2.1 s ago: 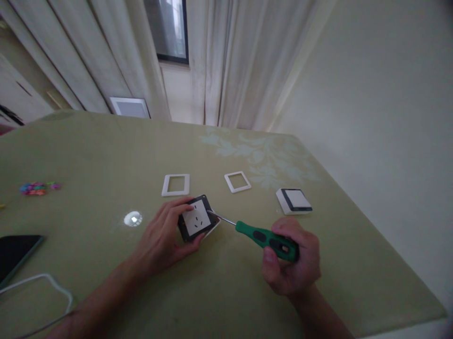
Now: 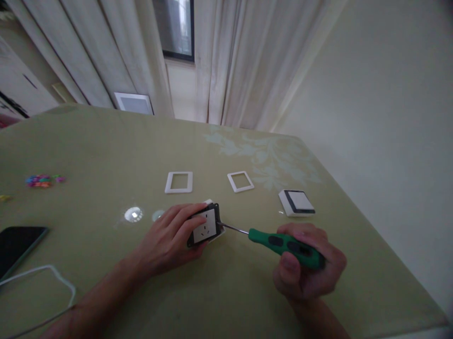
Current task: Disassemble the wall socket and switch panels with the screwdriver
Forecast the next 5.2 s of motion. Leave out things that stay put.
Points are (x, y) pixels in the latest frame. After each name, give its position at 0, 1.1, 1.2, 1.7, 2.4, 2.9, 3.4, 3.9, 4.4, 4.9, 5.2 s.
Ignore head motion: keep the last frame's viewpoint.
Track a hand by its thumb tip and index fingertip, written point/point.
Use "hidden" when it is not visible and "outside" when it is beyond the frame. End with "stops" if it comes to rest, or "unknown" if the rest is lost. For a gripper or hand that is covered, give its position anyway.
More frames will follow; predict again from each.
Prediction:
green-handled screwdriver: (273, 243) (263, 241) (262, 240) (258, 243) (257, 251) (259, 191) (235, 217) (231, 220) (229, 221) (224, 227) (227, 223)
black and white socket module: (204, 225) (201, 218) (201, 218) (199, 215) (199, 216) (202, 218) (207, 228) (206, 236) (203, 238) (197, 244) (198, 237)
white socket back box: (216, 235) (214, 231) (214, 230) (212, 227) (212, 227) (217, 235) (221, 247) (217, 247) (213, 249) (207, 254) (216, 238)
left hand: (202, 232)/(206, 219) (201, 227)/(200, 213) (201, 227)/(200, 213) (200, 223)/(199, 211) (200, 224)/(198, 212) (204, 228)/(197, 204) (210, 241)/(205, 211) (211, 248)/(213, 209) (204, 256)/(214, 215) (191, 262)/(210, 218) (201, 253)/(214, 211)
right hand: (284, 249)/(300, 235) (278, 253)/(278, 236) (282, 260)/(281, 238) (269, 253)/(271, 239) (267, 263)/(266, 252) (267, 207)/(263, 200) (230, 241)/(221, 212) (221, 253)/(219, 214) (217, 260)/(216, 218) (214, 270)/(213, 219) (212, 261)/(217, 212)

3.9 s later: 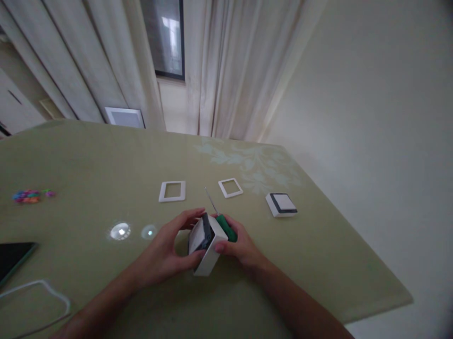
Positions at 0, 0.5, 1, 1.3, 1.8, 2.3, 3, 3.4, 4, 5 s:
green-handled screwdriver: (222, 221) (220, 222) (216, 228) (218, 224) (222, 178) (214, 186) (208, 190) (206, 194) (200, 197) (203, 205)
black and white socket module: (200, 236) (197, 238) (191, 245) (192, 238) (188, 230) (190, 232) (190, 232) (190, 232) (190, 232) (187, 236)
white socket back box: (210, 248) (206, 250) (200, 257) (207, 241) (197, 241) (199, 237) stops
left hand: (205, 248)/(206, 212) (198, 256)/(207, 218) (187, 264)/(203, 221) (195, 255)/(206, 214) (199, 241)/(200, 211) (199, 244)/(201, 213) (199, 244)/(200, 213) (199, 244)/(201, 215) (200, 243)/(201, 215) (186, 254)/(195, 222)
right hand: (214, 249)/(211, 218) (210, 257)/(209, 222) (208, 266)/(206, 222) (206, 259)/(209, 216) (219, 180)/(233, 170) (214, 179)/(217, 178) (206, 185)/(209, 183) (201, 192)/(203, 190) (202, 199)/(193, 189) (200, 200)/(201, 196)

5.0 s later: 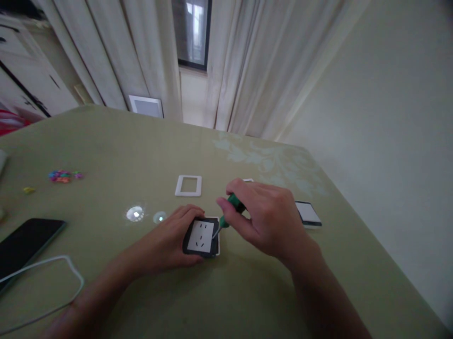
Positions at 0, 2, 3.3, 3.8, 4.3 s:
green-handled screwdriver: (228, 214) (234, 218) (238, 220) stops
black and white socket module: (201, 236) (176, 193) (161, 204) (155, 208) (230, 210)
left hand: (199, 254)/(210, 223) (164, 187)/(183, 178) unknown
right hand: (223, 206)/(223, 199) (235, 222)/(237, 217) (152, 229)/(163, 188) (147, 233)/(159, 189) (219, 226)/(235, 198)

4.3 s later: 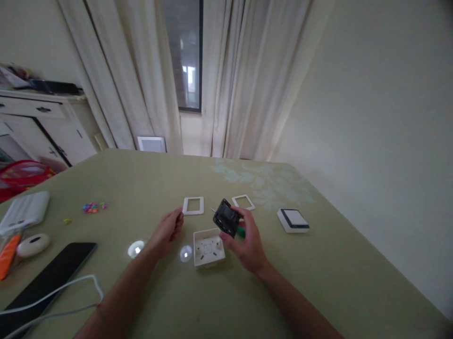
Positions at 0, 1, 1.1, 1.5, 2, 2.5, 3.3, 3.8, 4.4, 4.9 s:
green-handled screwdriver: (240, 231) (240, 231) (240, 231) (240, 231) (240, 231) (240, 231) (240, 231) (236, 226) (331, 213) (284, 203)
black and white socket module: (227, 218) (246, 220) (240, 226) (234, 231) (217, 244) (190, 223) (180, 225) (184, 228) (180, 228) (176, 225)
white socket back box: (209, 248) (209, 248) (209, 248) (209, 251) (159, 228) (169, 206) (165, 208) stops
switch panel with back box: (294, 220) (294, 220) (294, 220) (294, 220) (294, 220) (294, 220) (294, 220) (294, 220) (294, 220) (260, 248)
left hand: (184, 204)/(180, 220) (214, 216)/(213, 202) (222, 241)/(221, 212) (218, 260)/(214, 223) (158, 237)/(160, 219) (169, 216)/(174, 202) (187, 221)/(188, 217) (192, 226)/(194, 221) (182, 229)/(187, 221) (245, 275)/(248, 238)
right hand: (220, 231)/(230, 208) (243, 225)/(236, 215) (246, 224)/(230, 218) (244, 222)/(221, 223) (215, 234)/(216, 239) (193, 219)/(197, 213) (264, 210)/(262, 212) (236, 238)/(236, 224) (326, 202)/(322, 201) (279, 204)/(281, 205)

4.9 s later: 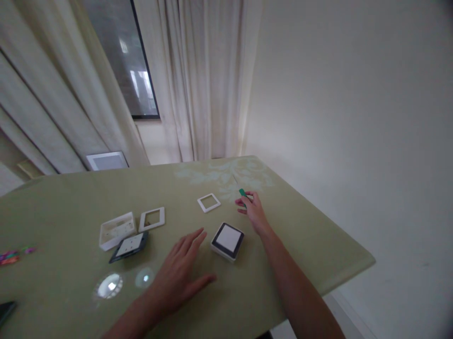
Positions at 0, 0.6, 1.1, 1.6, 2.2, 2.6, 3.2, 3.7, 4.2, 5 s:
green-handled screwdriver: (243, 193) (223, 194) (219, 191) (206, 192) (187, 191) (175, 175) (169, 170) (152, 189) (208, 257) (224, 297)
switch panel with back box: (228, 241) (218, 253) (220, 255) (222, 257) (199, 258) (186, 249) (185, 250) (185, 250) (195, 267) (201, 276)
white square faceplate frame: (208, 202) (208, 202) (210, 203) (205, 207) (189, 209) stops
left hand: (211, 273)/(208, 235) (217, 281)/(219, 243) (210, 290)/(227, 260) (217, 304)/(230, 270) (192, 277)/(205, 244) (191, 264)/(193, 233) (190, 264)/(192, 231) (194, 257)/(195, 233) (201, 278)/(208, 249) (211, 284)/(215, 259)
right hand: (240, 195)/(243, 195) (229, 198)/(226, 195) (226, 206)/(217, 198) (217, 207)/(206, 205) (200, 204)/(192, 200) (196, 182)/(199, 184) (189, 193)/(191, 198) (187, 200)/(191, 206) (236, 266)/(232, 261) (242, 288)/(237, 272)

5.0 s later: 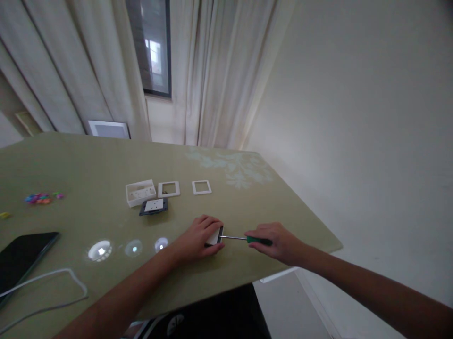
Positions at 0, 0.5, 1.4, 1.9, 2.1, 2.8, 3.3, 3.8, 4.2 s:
green-handled screwdriver: (249, 239) (250, 244) (244, 234) (237, 224) (239, 226) (241, 234) (242, 240) (249, 232) (250, 228)
white switch rocker cover: (216, 236) (216, 234) (199, 203) (199, 203) (199, 203) (199, 203) (199, 203) (199, 203) hidden
left hand: (221, 243)/(225, 227) (224, 248)/(223, 225) (216, 222)/(222, 220) (220, 226)/(226, 225) (220, 226)/(227, 225) (219, 224)/(227, 223) (218, 225)/(224, 224) (216, 213)/(219, 211) (216, 198)/(216, 196)
right hand: (249, 246)/(243, 237) (248, 249)/(242, 241) (242, 239)/(237, 232) (239, 230)/(240, 229) (240, 230)/(242, 231) (238, 239)/(234, 233) (238, 245)/(234, 237) (248, 233)/(244, 227) (249, 229)/(245, 224)

